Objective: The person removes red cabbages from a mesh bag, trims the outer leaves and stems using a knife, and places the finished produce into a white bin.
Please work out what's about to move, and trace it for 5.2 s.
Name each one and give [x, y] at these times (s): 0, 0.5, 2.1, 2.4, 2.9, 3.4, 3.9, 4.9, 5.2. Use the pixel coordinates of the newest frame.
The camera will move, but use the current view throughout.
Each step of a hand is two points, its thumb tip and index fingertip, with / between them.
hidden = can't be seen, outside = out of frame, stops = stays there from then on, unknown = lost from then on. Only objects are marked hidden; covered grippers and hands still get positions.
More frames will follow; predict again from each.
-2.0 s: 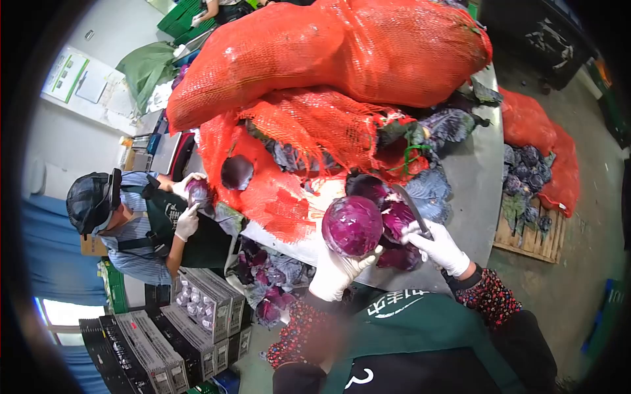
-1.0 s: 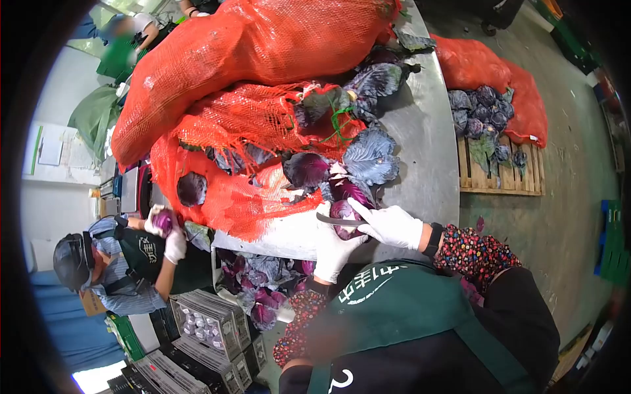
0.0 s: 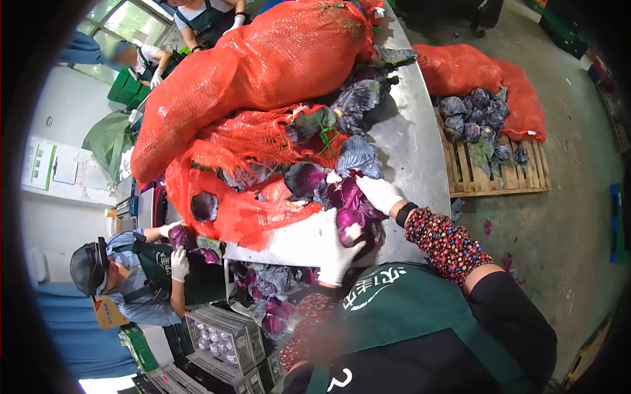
curved knife: [349, 178] [340, 228] hidden hidden hidden [430, 77] [361, 70] [432, 170] [408, 175]
red cabbage: [349, 226] [343, 229] [241, 222] [203, 216] hidden hidden hidden hidden hidden
red cabbage: [359, 98] [359, 98] [359, 98] [359, 98] [359, 98] [359, 98] [357, 105] [372, 148] [382, 168]
bunch of purple cabbage leaves: [355, 197] [349, 196] [346, 214] [346, 209] [346, 209] [319, 224] hidden hidden hidden
blue-green cabbage leaf: [359, 159] [359, 159] [359, 159] [359, 159] [359, 159] [346, 191] hidden hidden hidden
cupped dark purple leaf: [305, 179] [305, 179] [305, 179] [305, 179] [303, 179] [295, 199] hidden hidden hidden
left hand: [364, 244]/[334, 211] [363, 239]/[331, 223] [229, 228]/[240, 212] [187, 227]/[197, 216] [314, 186]/[300, 165] [350, 234]/[351, 203] [276, 304]/[270, 298] [374, 199]/[369, 178] [360, 210]/[349, 190]
right hand: [364, 189]/[358, 180] [354, 234]/[349, 202] [369, 192]/[361, 191] [368, 195]/[363, 191] [370, 200]/[370, 171] [445, 105]/[438, 101] [366, 94]/[370, 78] [419, 178]/[415, 168] [387, 168]/[389, 148]

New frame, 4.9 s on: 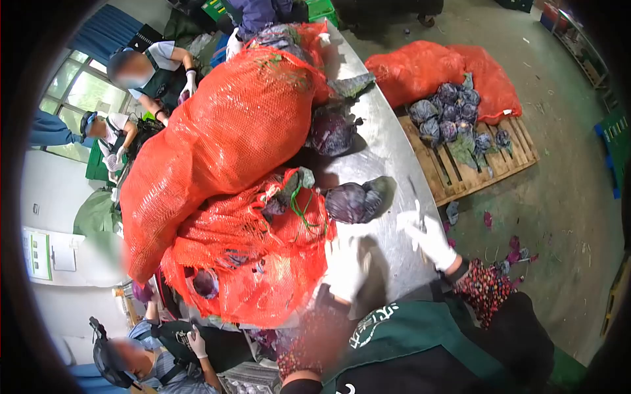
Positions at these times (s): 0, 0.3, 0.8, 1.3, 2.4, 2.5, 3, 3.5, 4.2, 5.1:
curved knife: [419, 214] [395, 226] [356, 245] [352, 202] [360, 272] [360, 268] [361, 246] [338, 285] [330, 271] [343, 265]
red cabbage: [352, 203] [367, 222] [339, 256] [352, 264] [352, 276] [352, 275] [341, 294] [338, 288] [330, 286] [347, 270]
round purple-grey leaf: hidden hidden hidden [354, 230] [354, 198] stops
veined blue leaf with stem: hidden hidden hidden hidden hidden hidden [358, 276] [340, 270] stops
left hand: [367, 255]/[357, 236] [356, 273]/[340, 256] [350, 268]/[321, 254] [361, 278]/[329, 258] [364, 286]/[329, 268] [365, 286]/[330, 267] [353, 309]/[323, 288] [350, 293]/[331, 280] [337, 291]/[311, 286] [364, 276]/[334, 267]
right hand: [407, 226]/[401, 217] [372, 226]/[369, 203] [357, 266]/[351, 239] [359, 222]/[366, 217] [380, 276]/[379, 269] [379, 272]/[377, 265] [372, 250]/[376, 246] [354, 289]/[348, 276] [344, 276]/[342, 270] [356, 270]/[354, 261]

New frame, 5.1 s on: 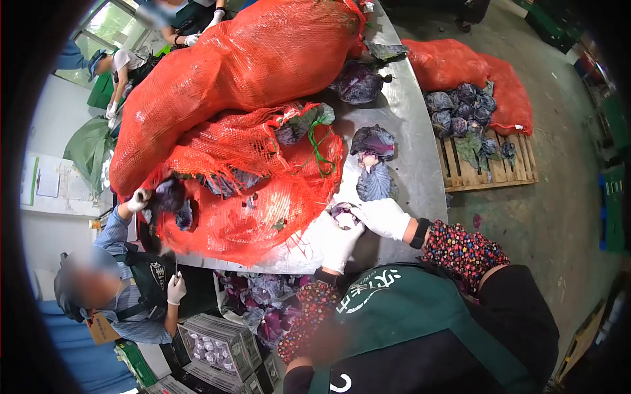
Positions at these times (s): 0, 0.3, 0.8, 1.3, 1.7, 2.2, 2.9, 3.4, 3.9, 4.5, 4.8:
curved knife: [343, 209] [357, 184] [353, 201] [352, 212] [350, 206] [355, 182] [369, 185] [355, 207] [349, 230] [362, 180] [365, 182]
red cabbage: [344, 218] [355, 228] [347, 224] [356, 223] [358, 220] [347, 230] [342, 228] [352, 230] [353, 225] [366, 221] [344, 238]
veined blue leaf with stem: [374, 180] [385, 182] [389, 162] stops
bunch of purple cabbage leaves: hidden [375, 223] [380, 241] [380, 241] [380, 241] [380, 241] [380, 241] hidden hidden [385, 202] [389, 217]
left hand: [363, 224]/[333, 209] [365, 239]/[342, 209] [353, 240]/[329, 207] [368, 235]/[347, 212] [373, 231]/[353, 202] [360, 248]/[332, 217] [354, 241]/[329, 220] [368, 245]/[335, 217] [373, 235]/[343, 211] [380, 232]/[352, 204] [357, 258]/[329, 226]
right hand: [356, 216]/[355, 207] [362, 193]/[359, 185] [356, 222]/[361, 205] [373, 217]/[366, 199] [368, 209]/[363, 202] [366, 197]/[366, 178] [380, 200]/[379, 192] [360, 231]/[365, 219] [369, 236]/[360, 208] [375, 191]/[377, 188] [372, 194]/[373, 185]

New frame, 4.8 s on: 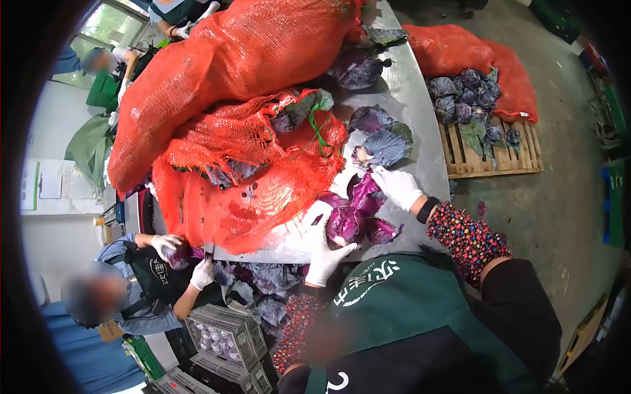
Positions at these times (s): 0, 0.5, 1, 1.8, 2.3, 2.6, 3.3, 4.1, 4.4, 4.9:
curved knife: [365, 168] [357, 197] [365, 193] [333, 217] [354, 178] [352, 179] [351, 168] [347, 163] [343, 147] [346, 158]
red cabbage: [344, 227] [349, 219] [350, 218] [353, 221] [359, 225] [314, 225] [341, 210] [220, 218] [178, 212] [166, 191]
left hand: [358, 246]/[328, 214] [360, 236]/[330, 207] [361, 234]/[335, 202] [371, 239]/[345, 206] [367, 244]/[354, 210] [318, 235]/[302, 215] [314, 230]/[331, 214] [231, 221]/[229, 205] [176, 208]/[177, 211] [168, 200]/[165, 210]
right hand: [373, 181]/[374, 172] [364, 217]/[366, 210] [379, 210]/[376, 198] [363, 208]/[362, 197] [371, 191]/[368, 176] [371, 190]/[369, 175] [365, 195]/[345, 185] [344, 184]/[338, 192] [346, 171]/[343, 180] [352, 177]/[345, 181]

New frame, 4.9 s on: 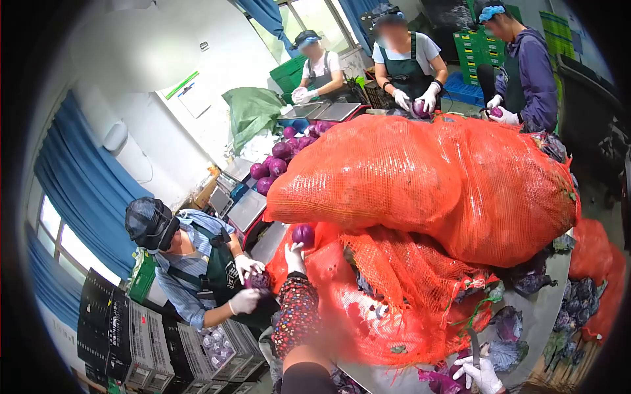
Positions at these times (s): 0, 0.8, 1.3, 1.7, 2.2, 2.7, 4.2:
curved knife: [475, 350] hidden hidden hidden [549, 245] [535, 288] [464, 351]
red cabbage: [529, 278] [529, 278] [529, 278] [529, 278] [521, 270] [510, 294] [429, 377]
round purple-grey leaf: [508, 323] [508, 323] [452, 358] hidden hidden hidden hidden
veined blue leaf with stem: [506, 355] [504, 341] [436, 390] hidden hidden hidden hidden
bunch of purple cabbage leaves: [444, 379] [445, 370] [318, 359] hidden hidden hidden hidden
left hand: [298, 243]/[285, 243] outside/[485, 387] [359, 389]/[372, 376] [313, 375]/[315, 366] [490, 341]/[496, 327] [506, 302]/[500, 300] outside/[427, 365]
right hand: [468, 367]/[460, 365] [506, 345]/[518, 326] [441, 389]/[448, 375] [377, 388]/[374, 374] [541, 253]/[539, 253] [521, 304]/[521, 297] [462, 372]/[467, 359]

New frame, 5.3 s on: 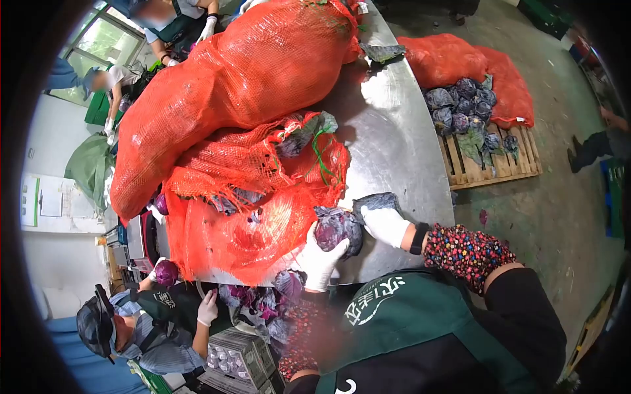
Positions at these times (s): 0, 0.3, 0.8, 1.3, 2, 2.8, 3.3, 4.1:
curved knife: [353, 212] [353, 203] [353, 217] [353, 234] [359, 195] [331, 216] [355, 212] [358, 213]
red cabbage: [336, 232] [346, 236] [336, 245] [341, 230] [355, 215] [345, 238] [353, 239] [360, 233]
purple leaves and stem trimmings: hidden hidden [344, 203] [349, 198] [358, 189] [360, 195] stops
left hand: [348, 244]/[316, 223] [363, 255]/[327, 226] [352, 266]/[310, 241] [358, 241]/[325, 218] [375, 229]/[336, 207] [360, 251]/[340, 224] [362, 245]/[337, 226] [367, 229]/[358, 224]
right hand: [368, 224]/[367, 216] [369, 212]/[369, 208] [353, 229]/[357, 216] [381, 234]/[378, 227] [374, 197]/[377, 193] [355, 231]/[345, 216] [370, 225]/[366, 205] [382, 230]/[377, 215]

